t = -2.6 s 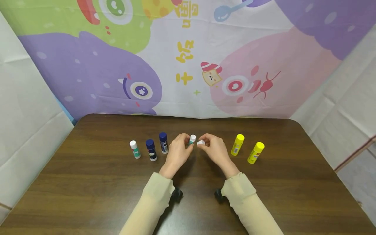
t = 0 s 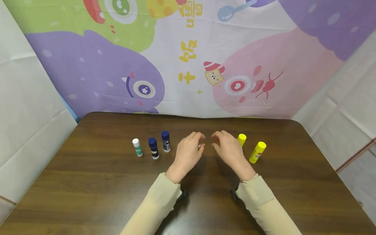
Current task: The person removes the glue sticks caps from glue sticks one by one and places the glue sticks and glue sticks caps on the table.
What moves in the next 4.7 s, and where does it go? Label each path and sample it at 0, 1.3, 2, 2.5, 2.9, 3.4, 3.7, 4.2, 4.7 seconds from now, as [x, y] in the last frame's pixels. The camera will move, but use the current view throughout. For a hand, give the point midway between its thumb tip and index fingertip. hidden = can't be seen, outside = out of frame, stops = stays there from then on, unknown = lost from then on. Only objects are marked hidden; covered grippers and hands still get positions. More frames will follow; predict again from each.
yellow glue stick: [241, 142] [238, 146] [236, 143] [232, 142] [226, 144] [211, 146] [205, 146] [196, 142] [195, 141]
yellow cap: [242, 138] [242, 136] [238, 138] [237, 138] [232, 141] [218, 144] [211, 144] [203, 140] [203, 140]
left hand: [201, 140] [227, 145] [232, 143] [229, 143] [223, 145] [209, 146] [201, 144] [195, 141] [194, 141]
right hand: [209, 140] [236, 133] [231, 137] [230, 137] [227, 138] [215, 141] [207, 142] [198, 139] [197, 139]

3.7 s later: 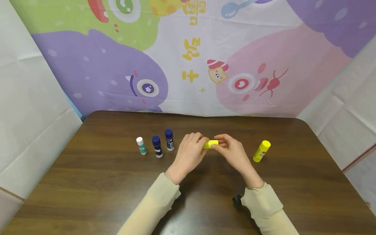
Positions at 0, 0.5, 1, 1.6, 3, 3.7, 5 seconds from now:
yellow glue stick: [208, 144] [200, 141] [198, 140] [198, 141] [195, 141] [191, 138] [191, 144]
yellow cap: [214, 143] [207, 139] [206, 138] [206, 139] [209, 138] [211, 137] [212, 150]
left hand: [204, 143] [198, 139] [197, 140] [198, 141] [195, 141] [191, 137] [189, 141]
right hand: [210, 140] [201, 138] [200, 138] [201, 139] [203, 138] [205, 137] [207, 148]

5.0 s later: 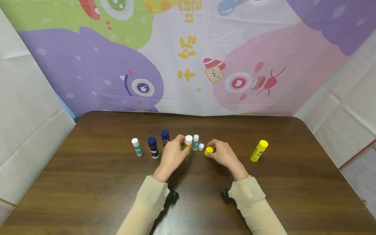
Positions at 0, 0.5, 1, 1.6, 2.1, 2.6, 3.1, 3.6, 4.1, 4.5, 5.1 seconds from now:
yellow glue stick: [258, 153] [258, 153] [258, 153] [258, 153] [258, 153] [258, 153] [258, 153] [258, 153] [257, 153] [254, 153] [238, 152]
yellow cap: [263, 145] [263, 145] [263, 145] [263, 145] [263, 145] [263, 145] [263, 145] [263, 144] [263, 145] [259, 145] [245, 146]
left hand: [186, 142] [185, 142] [186, 141] [187, 138] [194, 134] [214, 144] [225, 150] [230, 150] [233, 151] [231, 150] [234, 148]
right hand: [204, 148] [204, 150] [205, 150] [206, 147] [213, 144] [233, 140] [250, 138] [254, 140] [255, 142] [252, 143] [237, 144]

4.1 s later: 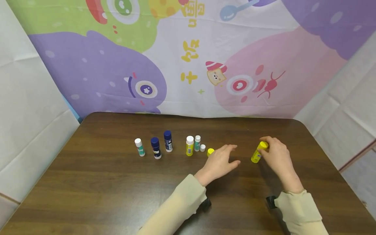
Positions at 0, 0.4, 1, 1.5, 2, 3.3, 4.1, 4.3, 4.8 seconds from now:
yellow glue stick: [258, 154] [255, 154] [239, 152] [232, 152] [220, 152] [194, 139] stops
yellow cap: [263, 146] [260, 146] [245, 146] [238, 148] [229, 149] [204, 138] stops
left hand: [234, 151] [232, 151] [235, 148] [230, 151] [220, 151] [195, 139] stops
right hand: [255, 143] [253, 144] [238, 145] [231, 146] [222, 146] [202, 136] stops

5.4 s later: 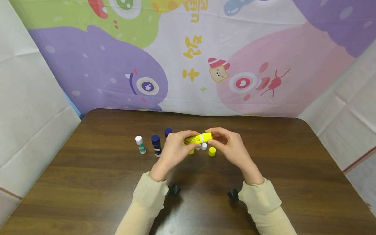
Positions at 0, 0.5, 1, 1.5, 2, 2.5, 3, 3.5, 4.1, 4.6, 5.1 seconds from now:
yellow glue stick: [194, 140] [196, 141] [197, 139] [197, 138] [195, 142] [189, 150] [190, 153] stops
yellow cap: [207, 136] [208, 137] [212, 133] [214, 133] [213, 137] [215, 153] [216, 158] stops
left hand: [198, 139] [198, 140] [197, 138] [197, 137] [196, 141] [190, 147] [190, 149] [191, 149] [191, 149] [190, 148] [179, 139]
right hand: [204, 136] [204, 137] [208, 134] [209, 132] [209, 136] [209, 153] [212, 154] [213, 149] [212, 147] [211, 147] [208, 143]

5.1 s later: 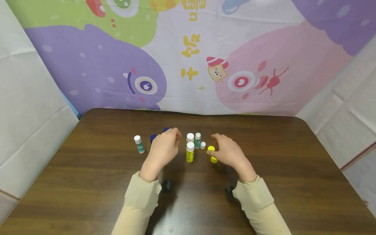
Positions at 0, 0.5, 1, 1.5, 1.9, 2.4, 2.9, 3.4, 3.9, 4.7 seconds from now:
dark blue glue stick: [166, 130] [166, 130] [166, 130] [168, 143] [169, 142] [173, 135] [178, 134] [180, 136] [183, 136] [185, 137]
dark blue cap: [166, 129] [166, 129] [166, 129] [169, 134] [173, 134] [180, 130] [188, 130] [193, 134] [195, 134] [197, 134]
left hand: [178, 138] [164, 130] [163, 134] [165, 135] [167, 136] [176, 135] [181, 133] [185, 135] stops
right hand: [207, 143] [183, 133] [167, 131] [168, 133] [170, 133] [177, 129] [187, 128] [192, 130] [193, 130] [193, 133]

